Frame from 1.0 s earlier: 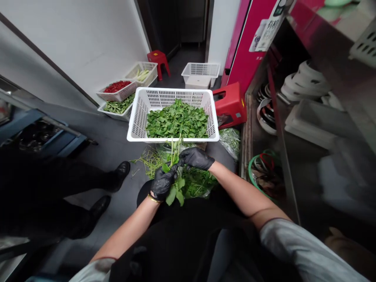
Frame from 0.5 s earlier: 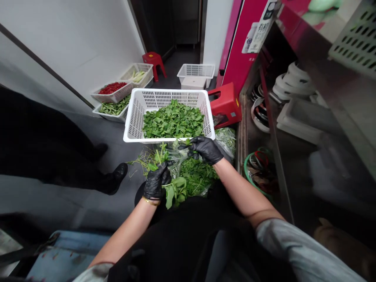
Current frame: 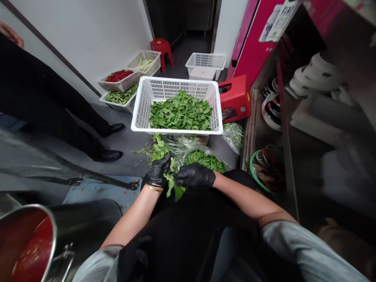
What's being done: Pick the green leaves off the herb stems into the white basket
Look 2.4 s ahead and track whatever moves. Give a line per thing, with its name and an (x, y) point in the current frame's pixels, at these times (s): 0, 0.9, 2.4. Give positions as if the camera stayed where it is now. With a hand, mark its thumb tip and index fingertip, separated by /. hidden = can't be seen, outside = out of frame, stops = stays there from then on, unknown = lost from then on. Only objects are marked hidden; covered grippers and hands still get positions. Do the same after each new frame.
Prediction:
bunch of herb stems: (166, 168) (169, 179) (155, 170)
left hand: (172, 156)/(171, 158) (170, 169)/(166, 177) (160, 161)/(160, 165)
right hand: (180, 175)/(179, 176) (183, 154)/(180, 149) (181, 129)/(180, 132)

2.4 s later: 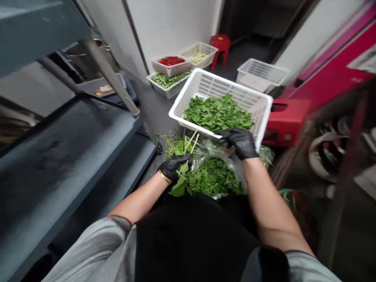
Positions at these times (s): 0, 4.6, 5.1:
left hand: (191, 155)/(188, 158) (193, 164)/(190, 159) (187, 160)/(187, 155)
right hand: (223, 132)/(220, 135) (211, 154)/(205, 158) (211, 143)/(203, 152)

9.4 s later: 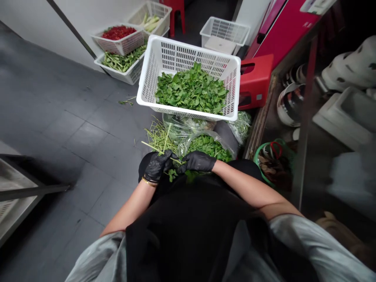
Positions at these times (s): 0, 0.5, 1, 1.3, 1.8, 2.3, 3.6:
bunch of herb stems: (164, 154) (124, 145) (124, 137) (122, 136) (126, 136) (152, 142) (129, 124)
left hand: (173, 152)/(174, 161) (135, 133)/(143, 138) (127, 132)/(132, 128) (124, 134)/(129, 131) (134, 130)/(139, 129) (166, 142)/(163, 145) (136, 124)/(137, 125)
right hand: (184, 168)/(185, 169) (189, 100)/(186, 104) (169, 129)/(169, 130) (161, 154)/(162, 153) (162, 135)/(160, 136) (174, 139)/(174, 135) unknown

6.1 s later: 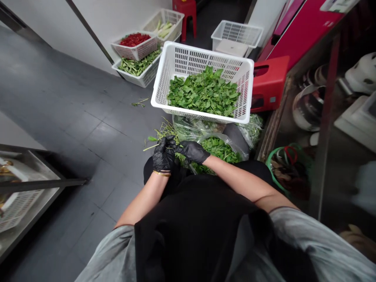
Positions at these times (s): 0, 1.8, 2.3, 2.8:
left hand: (164, 136)/(167, 139) (196, 148)/(195, 149) (194, 148)/(194, 148) (193, 161)/(192, 161)
right hand: (170, 151)/(177, 153) (217, 159)/(217, 157) (212, 151)/(213, 154) (202, 150)/(204, 153)

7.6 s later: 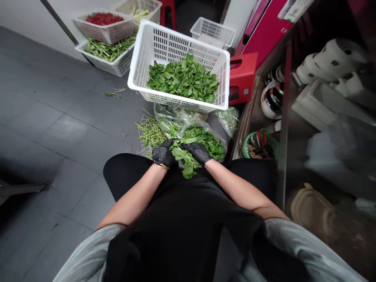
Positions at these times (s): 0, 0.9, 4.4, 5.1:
bunch of herb stems: (184, 155) (177, 141) (175, 91) (172, 97)
left hand: (174, 138)/(177, 136) (180, 141)/(179, 137) (181, 90)/(174, 101) unknown
right hand: (187, 148)/(183, 150) (179, 149)/(178, 148) (188, 63)/(190, 72) (181, 85)/(185, 91)

